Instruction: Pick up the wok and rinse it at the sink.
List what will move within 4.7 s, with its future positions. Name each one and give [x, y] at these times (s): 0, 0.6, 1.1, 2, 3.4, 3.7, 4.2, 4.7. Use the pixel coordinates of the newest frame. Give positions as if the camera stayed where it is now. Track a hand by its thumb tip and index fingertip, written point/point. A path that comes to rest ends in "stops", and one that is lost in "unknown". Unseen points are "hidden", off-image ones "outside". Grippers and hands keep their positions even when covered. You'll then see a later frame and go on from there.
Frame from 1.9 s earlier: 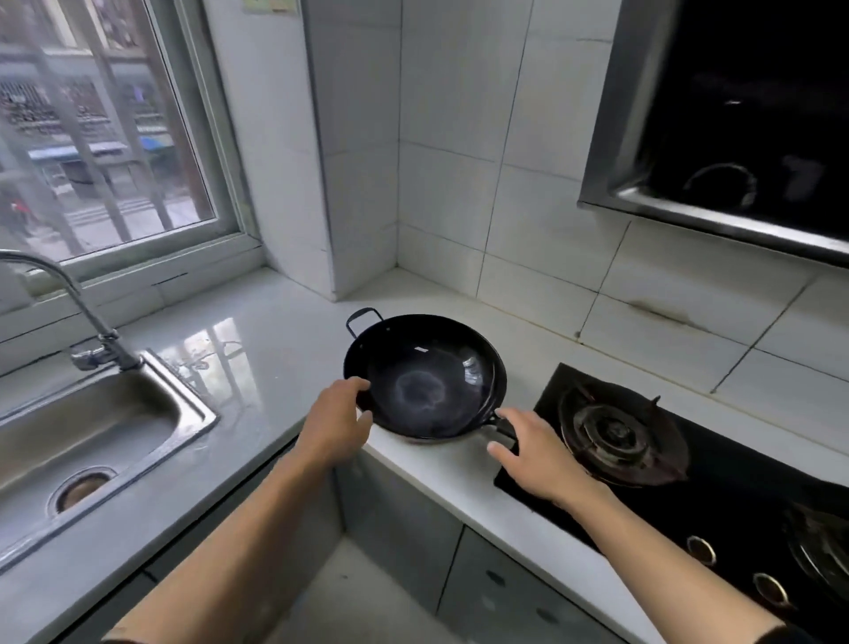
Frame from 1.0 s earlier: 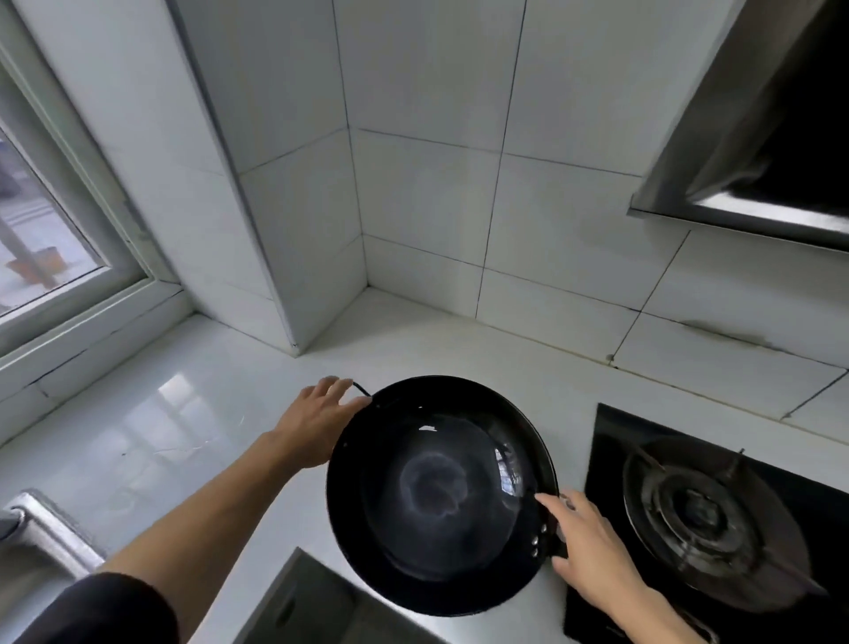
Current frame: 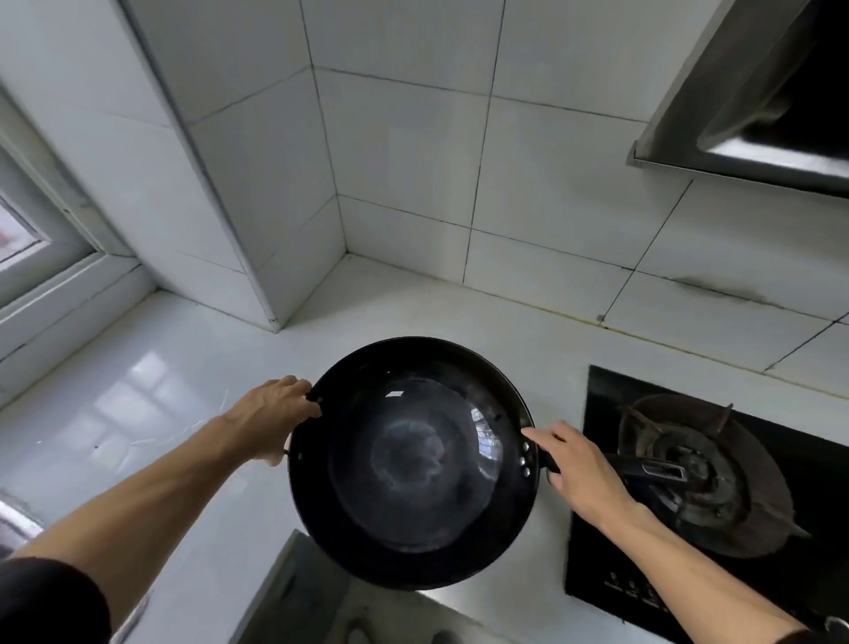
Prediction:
black wok: [414, 462] [198, 633] outside outside outside outside outside outside
left hand: [277, 456]/[320, 418] outside outside outside outside outside outside outside
right hand: [555, 475]/[523, 427] [373, 452]/[313, 458] [121, 588]/[15, 632] [28, 574]/outside outside outside outside outside

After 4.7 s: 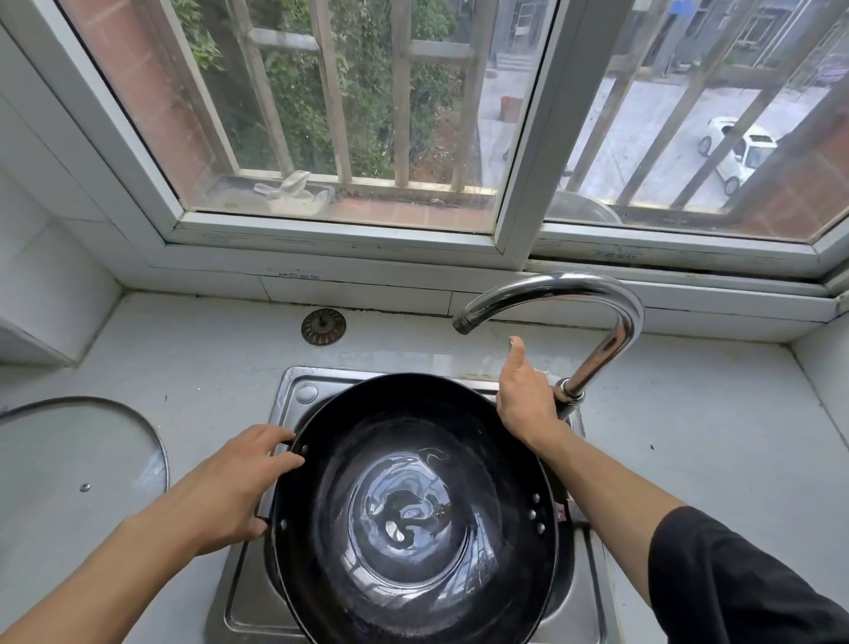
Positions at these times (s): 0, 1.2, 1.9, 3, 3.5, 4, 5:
black wok: [414, 518] [414, 531] [421, 530] [489, 511] [502, 489] [517, 495] [480, 425]
chrome faucet lever: [512, 361] [512, 391] stops
left hand: [280, 518]/[319, 445] [277, 530]/[316, 453] [263, 540]/[306, 474] [322, 494]/[359, 447] [341, 473]/[376, 424] [364, 476]/[396, 427] [334, 422]/[355, 376]
right hand: [516, 389]/[520, 336] [566, 527]/[524, 474] [608, 530]/[555, 494] [739, 521]/[666, 486] [787, 528]/[704, 482] [826, 569]/[720, 504] [674, 516]/[631, 467]

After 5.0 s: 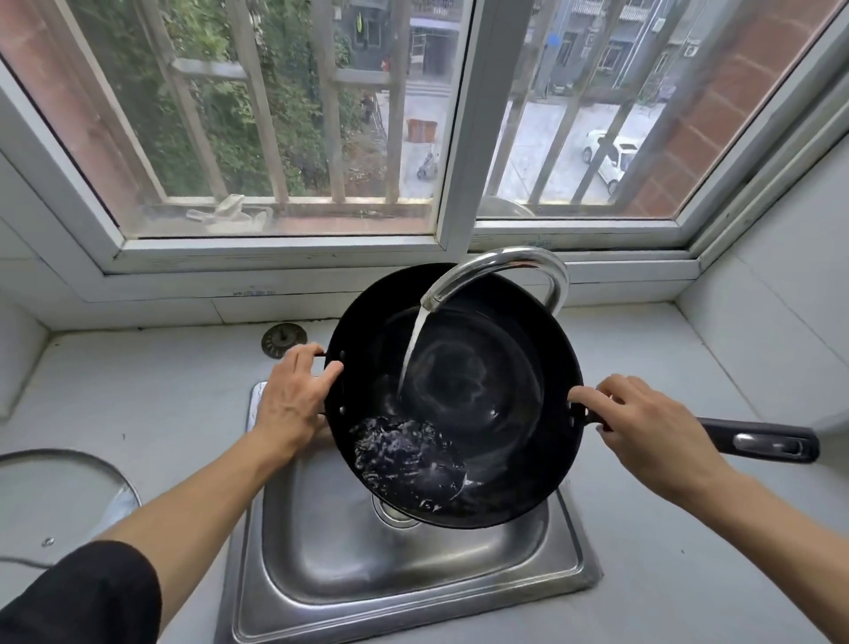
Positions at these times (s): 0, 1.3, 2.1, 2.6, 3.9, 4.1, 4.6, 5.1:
black wok: [454, 396] [366, 366] [309, 354] [310, 389] [360, 501] [376, 504] [413, 502] [428, 491]
left hand: [315, 424]/[330, 376] [184, 414]/[212, 350] [84, 410]/[123, 343] [84, 466]/[137, 386] [157, 571]/[214, 504] [181, 566]/[235, 506] [232, 554]/[282, 498] [272, 539]/[307, 477]
right hand: [616, 432]/[579, 401] [508, 416]/[492, 383] [454, 397]/[441, 365] [461, 390]/[436, 365] [505, 436]/[476, 415] [528, 440]/[493, 422] [574, 436]/[535, 427] [606, 426]/[559, 415]

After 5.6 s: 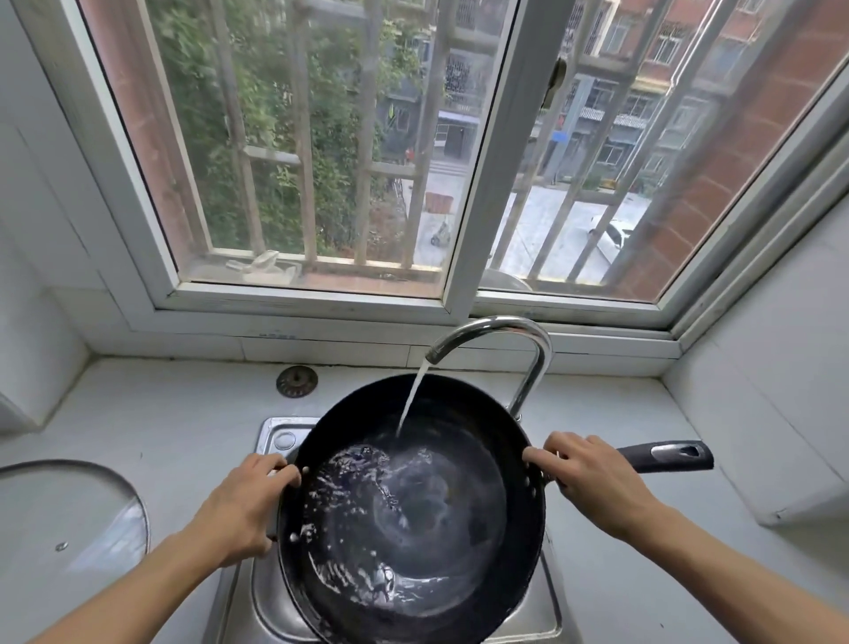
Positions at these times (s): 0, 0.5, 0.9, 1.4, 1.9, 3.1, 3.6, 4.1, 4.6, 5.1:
black wok: [411, 514] [376, 499] [360, 496] [364, 535] [384, 558] [390, 505] [390, 495] [393, 490] [391, 478] [409, 477]
left hand: [268, 549]/[298, 488] [211, 549]/[248, 478] [177, 538]/[232, 463] [212, 545]/[257, 483] [221, 584]/[269, 525] [233, 505]/[219, 493] [246, 489]/[222, 486] [256, 472]/[232, 478] [261, 455]/[247, 456] [288, 439]/[276, 437]
right hand: [579, 485]/[531, 459] [535, 492]/[497, 461] [503, 495]/[472, 465] [509, 529]/[472, 493] [521, 530]/[491, 493] [528, 499]/[515, 446] [525, 495]/[510, 430] [522, 486]/[501, 422] [514, 478]/[497, 419] [523, 491]/[515, 431]

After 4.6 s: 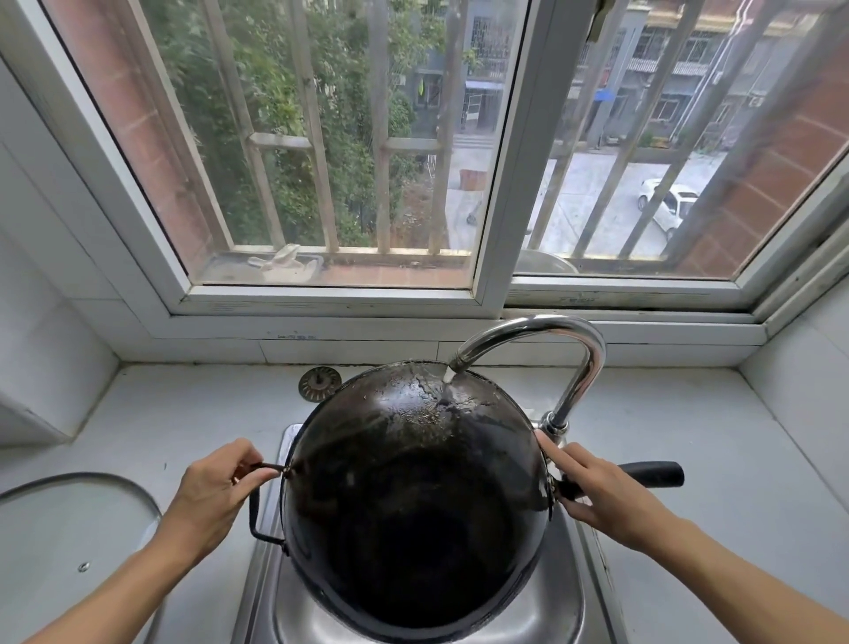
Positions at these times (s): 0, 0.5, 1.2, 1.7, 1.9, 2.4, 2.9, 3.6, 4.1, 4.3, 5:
black wok: [417, 501] [437, 499] [466, 493] [478, 492] [474, 493] [431, 486] [389, 485] [370, 487] [398, 490] [416, 493] [453, 508]
left hand: [273, 475]/[258, 476] [303, 456]/[289, 454] [340, 429]/[326, 427] [351, 427]/[339, 421] [344, 431]/[333, 427] [296, 444]/[282, 444] [248, 458]/[233, 458] [229, 464]/[212, 468] [266, 447]/[248, 449] [283, 449]/[263, 450] [330, 429]/[309, 430]
right hand: [561, 497]/[538, 430] [573, 513]/[561, 444] [596, 530]/[591, 458] [610, 542]/[604, 465] [610, 533]/[602, 457] [570, 498]/[555, 426] [526, 473]/[504, 406] [510, 469]/[484, 400] [534, 488]/[515, 417] [553, 498]/[534, 427] [589, 534]/[578, 458]

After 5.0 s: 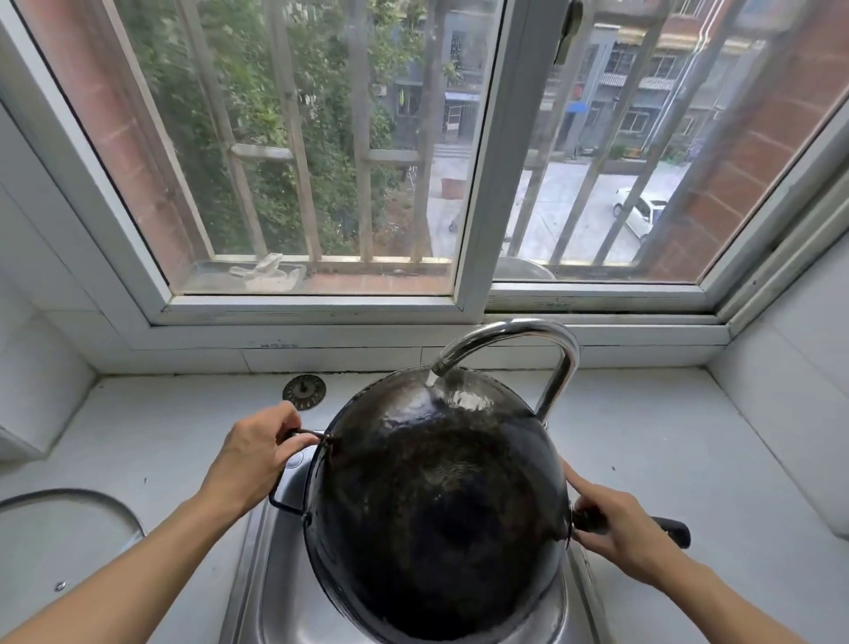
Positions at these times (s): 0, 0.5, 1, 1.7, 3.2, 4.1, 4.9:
black wok: [438, 509] [468, 514] [470, 509] [424, 577] [401, 569] [405, 500] [409, 470]
left hand: [315, 436]/[294, 437] [351, 433]/[333, 431] [343, 439]/[332, 436] [267, 550]/[244, 541] [253, 588]/[289, 469] [275, 499]/[268, 485] [265, 504]/[264, 482]
right hand: [568, 529]/[556, 456] [606, 559]/[600, 481] [609, 559]/[605, 476] [591, 579]/[560, 533] [554, 569]/[521, 512] [551, 517]/[523, 465] [547, 515]/[523, 473]

